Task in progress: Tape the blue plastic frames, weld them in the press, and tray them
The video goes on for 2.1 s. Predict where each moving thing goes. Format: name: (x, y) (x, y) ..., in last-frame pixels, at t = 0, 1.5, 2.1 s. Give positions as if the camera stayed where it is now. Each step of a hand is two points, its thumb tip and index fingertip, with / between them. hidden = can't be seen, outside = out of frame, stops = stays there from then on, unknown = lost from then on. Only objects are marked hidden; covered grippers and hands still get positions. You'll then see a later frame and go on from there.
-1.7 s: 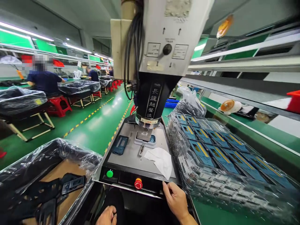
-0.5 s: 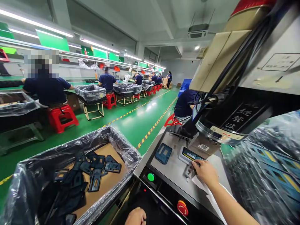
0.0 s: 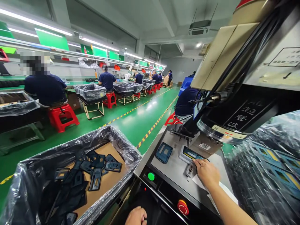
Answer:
blue plastic frame: (193, 156) outside outside
left hand: (143, 224)/(146, 220) outside outside/(163, 212)
right hand: (194, 160)/(194, 162) outside outside

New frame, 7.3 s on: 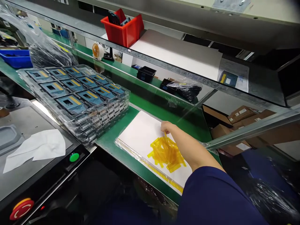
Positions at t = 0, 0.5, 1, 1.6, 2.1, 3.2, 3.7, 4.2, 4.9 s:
yellow tape strip: (165, 136) (112, 139) outside outside outside hidden hidden outside outside
right hand: (160, 131)/(162, 131) (111, 131)/(113, 129) (44, 224)/outside outside outside unknown

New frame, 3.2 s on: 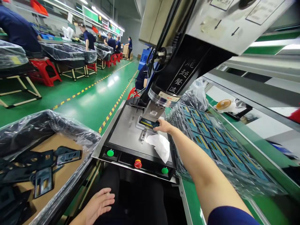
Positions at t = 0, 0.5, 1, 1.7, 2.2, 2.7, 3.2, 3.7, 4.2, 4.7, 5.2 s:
blue plastic frame: hidden hidden (150, 124) (150, 124) (150, 124) (150, 124) (150, 124) (146, 122) (145, 122) (130, 164) (134, 193)
yellow tape strip: hidden hidden (146, 124) (146, 124) hidden hidden hidden (145, 123) (142, 138) (138, 158) (133, 185)
left hand: (110, 191)/(110, 188) (109, 189)/(109, 187) (109, 180)/(106, 174) (118, 172)/(114, 160) (109, 194)/(108, 177) (110, 193)/(110, 175) (109, 195)/(109, 175) (112, 198)/(109, 175) unknown

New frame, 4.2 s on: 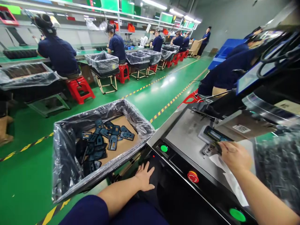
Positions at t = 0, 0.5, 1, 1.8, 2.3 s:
blue plastic frame: (217, 137) (193, 173) (186, 205) (181, 203) (182, 207)
yellow tape strip: (207, 154) (197, 173) (185, 196) (176, 190) (180, 197)
right hand: (220, 142)/(219, 144) (208, 188)/(203, 189) (194, 201)/(189, 203) (191, 201)/(181, 196) (191, 202)/(181, 199)

